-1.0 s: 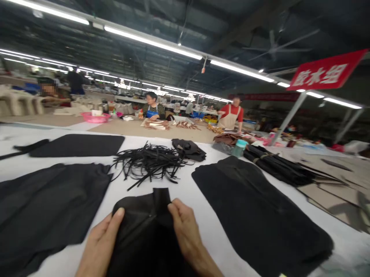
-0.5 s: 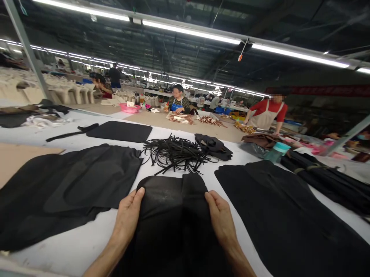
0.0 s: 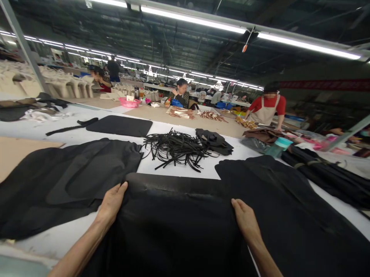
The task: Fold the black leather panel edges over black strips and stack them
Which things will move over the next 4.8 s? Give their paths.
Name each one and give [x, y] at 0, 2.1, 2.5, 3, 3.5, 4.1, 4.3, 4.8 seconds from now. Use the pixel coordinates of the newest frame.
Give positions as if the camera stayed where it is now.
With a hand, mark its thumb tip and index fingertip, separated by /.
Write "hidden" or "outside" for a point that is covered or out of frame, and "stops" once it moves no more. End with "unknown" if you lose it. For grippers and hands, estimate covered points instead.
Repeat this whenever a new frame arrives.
black leather panel: [176, 229] [173, 225] [170, 236] [169, 237] [171, 239] [171, 240] [174, 240] [175, 239]
right hand: [232, 200]/[232, 210] [205, 217]/[203, 218] [193, 199]/[190, 201] [192, 199]/[190, 202] [197, 212]/[190, 208] [196, 201]/[190, 199] [215, 189]/[212, 191] [218, 231]/[214, 226]

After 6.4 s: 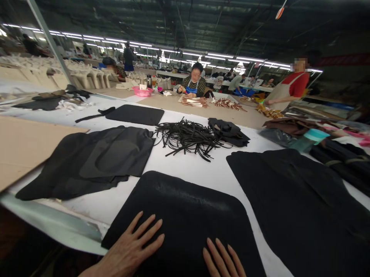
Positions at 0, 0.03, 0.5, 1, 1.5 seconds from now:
black leather panel: [184, 229] [184, 229] [184, 229] [177, 229] [178, 224]
left hand: [135, 250]/[165, 238] [133, 255]/[164, 239] [156, 206]/[161, 203] [170, 175]/[172, 174] [177, 176]/[180, 170]

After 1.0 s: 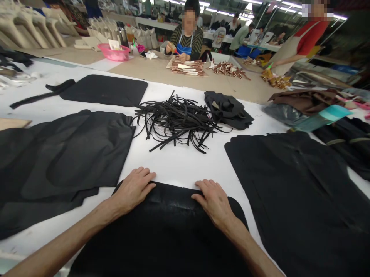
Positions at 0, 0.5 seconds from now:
left hand: [154, 183]/[157, 179] [163, 187]/[167, 177]

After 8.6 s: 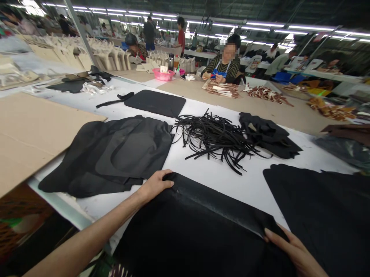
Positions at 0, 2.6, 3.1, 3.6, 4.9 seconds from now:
black leather panel: [199, 235] [200, 245] stops
thin black strip: hidden hidden [216, 151] [243, 182] [192, 239]
right hand: [266, 228]/[264, 230] [215, 157]/[209, 151] [215, 152]/[213, 155] [238, 183]/[245, 193] [197, 239]/[192, 250]

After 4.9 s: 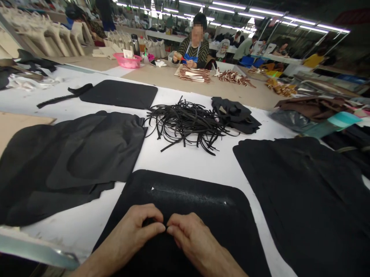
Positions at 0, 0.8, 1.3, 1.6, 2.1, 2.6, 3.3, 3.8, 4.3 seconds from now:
thin black strip: [166, 229] [189, 204] [186, 199] stops
left hand: [164, 224]/[163, 227] [157, 195]/[152, 200] [154, 193]/[150, 195] [154, 191]/[149, 195] [149, 190]/[150, 196] [146, 192]/[149, 197] [147, 190]/[148, 195] [172, 211]/[189, 199] [138, 209]/[155, 195]
right hand: [172, 227]/[168, 239] [229, 209]/[229, 219] [230, 205]/[233, 217] [229, 205]/[232, 216] [227, 206]/[229, 217] [227, 207]/[229, 216] [233, 207]/[234, 213] [199, 216]/[188, 200] [232, 225]/[221, 208]

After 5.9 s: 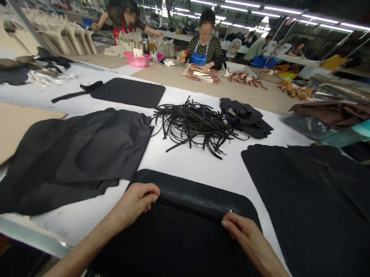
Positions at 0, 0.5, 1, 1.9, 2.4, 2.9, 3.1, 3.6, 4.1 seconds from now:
thin black strip: [190, 210] [195, 197] [196, 196] [193, 195] [195, 194] [198, 195] [198, 195] [196, 196] [192, 195]
left hand: [156, 196]/[158, 201] [157, 183]/[155, 189] [156, 183]/[154, 188] [155, 182]/[153, 186] [152, 191]/[163, 187] [150, 195]/[168, 187] [150, 197]/[168, 187] [143, 195]/[158, 183] [172, 202]/[186, 193]
right hand: [222, 219]/[227, 232] [232, 206]/[232, 215] [232, 205]/[235, 217] [232, 202]/[237, 215] [236, 204]/[238, 214] [235, 206]/[235, 213] [235, 206]/[238, 211] [248, 208]/[242, 204] [204, 210]/[197, 194]

